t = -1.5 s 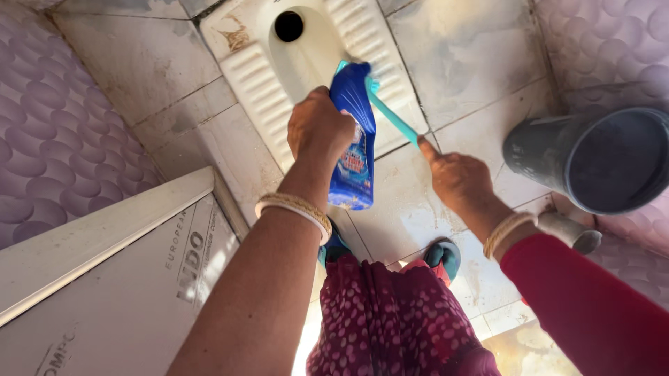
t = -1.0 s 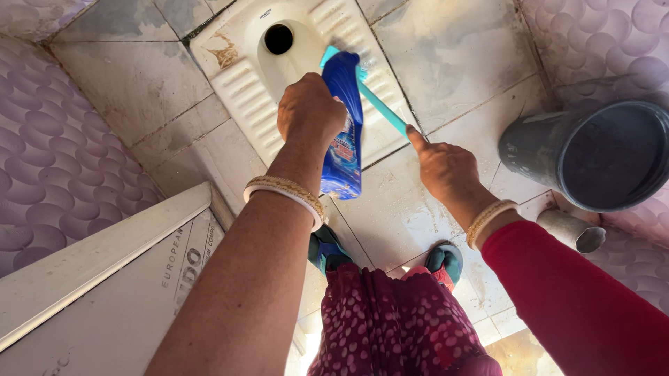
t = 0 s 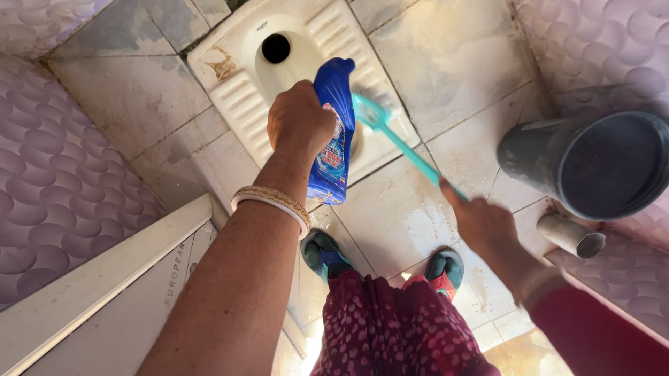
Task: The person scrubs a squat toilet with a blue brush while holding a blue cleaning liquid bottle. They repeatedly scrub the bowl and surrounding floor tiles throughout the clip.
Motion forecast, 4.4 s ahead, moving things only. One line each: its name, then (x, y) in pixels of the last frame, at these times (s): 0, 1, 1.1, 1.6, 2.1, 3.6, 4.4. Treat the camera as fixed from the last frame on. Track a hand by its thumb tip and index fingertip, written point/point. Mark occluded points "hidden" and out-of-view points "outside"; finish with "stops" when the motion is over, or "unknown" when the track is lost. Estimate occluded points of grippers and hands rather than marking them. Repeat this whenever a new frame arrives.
blue cleaning liquid bottle: (333, 134) (343, 128) (338, 135) (346, 132) (345, 132) (348, 126) (353, 127)
turquoise long-handled scrub brush: (407, 149) (407, 124) (422, 145) (415, 121) (396, 70) (383, 99) (401, 117)
left hand: (328, 110)/(311, 100) (337, 99)/(319, 91) (335, 110)/(320, 96) (342, 107)/(323, 100) (342, 112)/(324, 105) (340, 105)/(318, 107) (347, 105)/(326, 102)
right hand: (465, 211)/(441, 176) (459, 194)/(439, 156) (480, 224)/(463, 185) (469, 204)/(450, 164) (446, 146)/(429, 107) (467, 133)/(427, 109) (475, 153)/(439, 129)

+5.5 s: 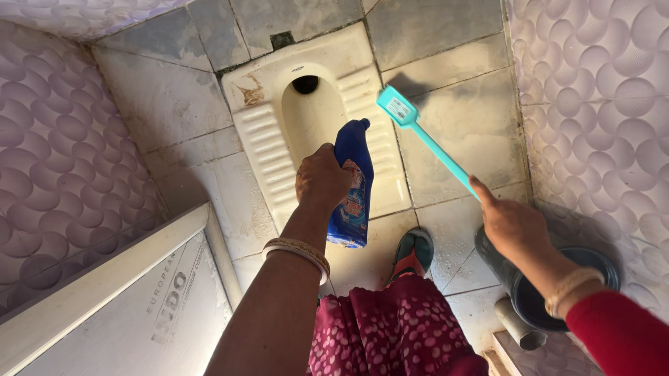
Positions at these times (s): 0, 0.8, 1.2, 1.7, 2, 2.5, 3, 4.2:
blue cleaning liquid bottle: (353, 185) (353, 181) (344, 181) (305, 170) (286, 188) (251, 199) (247, 201) (250, 206)
turquoise long-handled scrub brush: (435, 146) (363, 97) (363, 109) (340, 122) (338, 111) (291, 140) (279, 142) (304, 133)
left hand: (348, 171)/(335, 159) (350, 162)/(332, 158) (339, 163)/(322, 161) (299, 161)/(282, 158) (279, 175)/(261, 172) (243, 186)/(228, 185) (238, 189)/(221, 187) (235, 191)/(223, 190)
right hand: (488, 210)/(475, 177) (424, 143)/(402, 118) (398, 170)/(391, 137) (364, 179)/(362, 149) (382, 161)/(372, 132) (339, 183)/(331, 158) (324, 187)/(319, 163) (340, 180)/(331, 151)

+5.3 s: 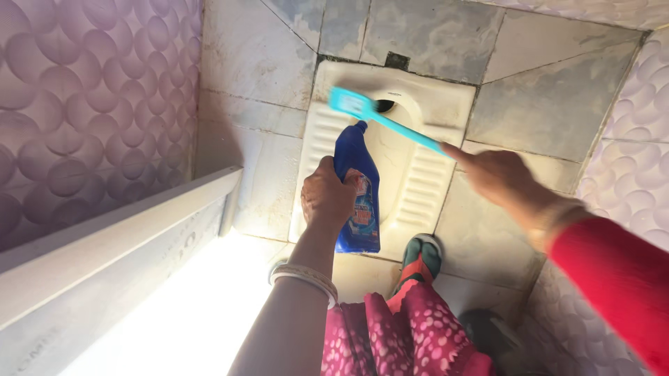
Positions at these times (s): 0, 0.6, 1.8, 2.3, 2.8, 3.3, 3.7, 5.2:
blue cleaning liquid bottle: (360, 190) (358, 188) (344, 191) (333, 194) (332, 202) (346, 196) (350, 196) (420, 200)
turquoise long-handled scrub brush: (400, 128) (434, 115) (408, 162) (410, 116) (444, 213) (441, 134) (422, 156) (486, 186)
left hand: (357, 174)/(339, 174) (355, 175)/(337, 172) (337, 183)/(323, 177) (327, 184)/(312, 177) (329, 187)/(310, 181) (344, 183)/(326, 176) (349, 182)/(332, 173) (419, 188)/(408, 173)
right hand: (477, 164)/(443, 138) (508, 163)/(481, 135) (416, 183)/(414, 188) (417, 118)/(420, 118) (485, 226)/(466, 209) (479, 135)/(466, 129) (454, 157)/(449, 156) (518, 242)/(508, 214)

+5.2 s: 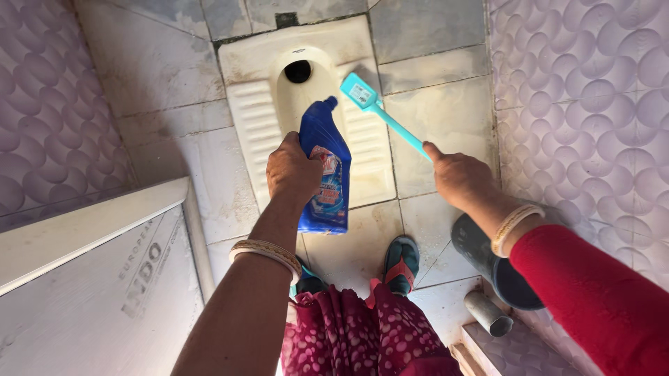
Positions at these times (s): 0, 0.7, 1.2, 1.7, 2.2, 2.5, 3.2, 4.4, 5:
blue cleaning liquid bottle: (326, 169) (359, 172) (378, 165) (382, 159) (376, 138) (378, 146) (386, 173) (379, 172) (414, 137)
turquoise long-handled scrub brush: (395, 124) (416, 124) (402, 122) (419, 118) (434, 121) (420, 82) (432, 129) (425, 134) (408, 111)
left hand: (319, 159)/(304, 148) (353, 155)/(335, 145) (381, 144)/(362, 139) (384, 134)/(359, 124) (376, 112)/(351, 105) (381, 124)/(356, 116) (399, 152)/(384, 133) (391, 148)/(376, 131) (424, 115)/(406, 98)
right hand: (443, 166)/(426, 142) (459, 174)/(446, 148) (427, 173)/(419, 141) (445, 184)/(441, 149) (445, 188)/(449, 152) (451, 134)/(442, 109) (444, 182)/(445, 158) (432, 200)/(433, 166) (426, 178)/(426, 142)

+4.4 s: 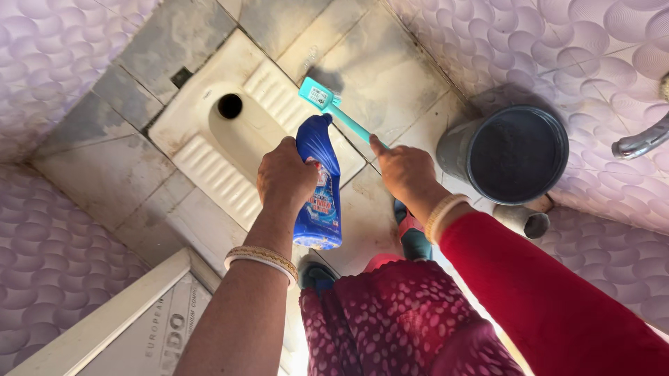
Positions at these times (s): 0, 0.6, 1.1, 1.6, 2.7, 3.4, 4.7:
blue cleaning liquid bottle: (320, 183) (325, 138) (346, 121) (366, 106) (351, 91) (293, 86) (179, 133)
turquoise long-handled scrub brush: (347, 120) (319, 114) (406, 64) (416, 91) (400, 45) (354, 58) (188, 99)
left hand: (314, 159)/(296, 154) (317, 117)/(296, 115) (339, 98)/(316, 92) (360, 76)/(340, 67) (340, 63)/(324, 52) (287, 60)/(264, 61) (163, 119)/(151, 127)
right hand: (391, 166)/(375, 138) (374, 153)/(354, 124) (421, 133)/(424, 96) (430, 165)/(430, 129) (432, 114)/(421, 81) (391, 122)/(381, 85) (252, 145)/(233, 116)

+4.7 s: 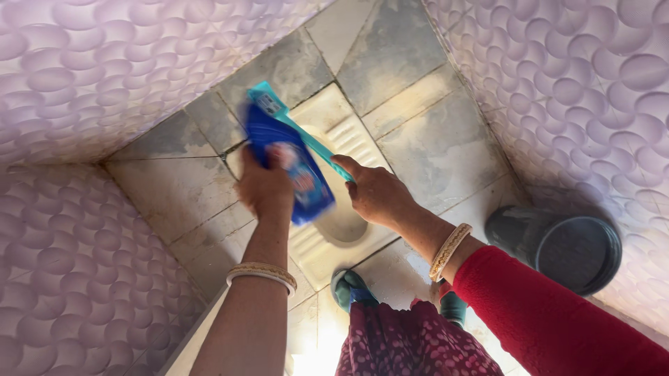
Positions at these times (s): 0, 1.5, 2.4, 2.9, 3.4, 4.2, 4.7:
blue cleaning liquid bottle: (289, 162) (338, 124) (314, 160) (292, 170) (281, 201) (295, 201) (302, 187)
turquoise long-handled scrub brush: (307, 137) (380, 140) (408, 67) (319, 139) (291, 134) (290, 140) (298, 134)
left hand: (281, 148)/(266, 152) (337, 91)/(312, 102) (298, 144)/(291, 152) (273, 155)/(268, 169) (263, 186)/(256, 198) (277, 186)/(273, 199) (286, 173)/(279, 184)
right hand: (350, 187)/(338, 158) (411, 175)/(406, 146) (439, 118)/(435, 90) (370, 158)/(354, 142) (345, 167)/(322, 148) (346, 165)/(331, 149) (354, 164)/(337, 144)

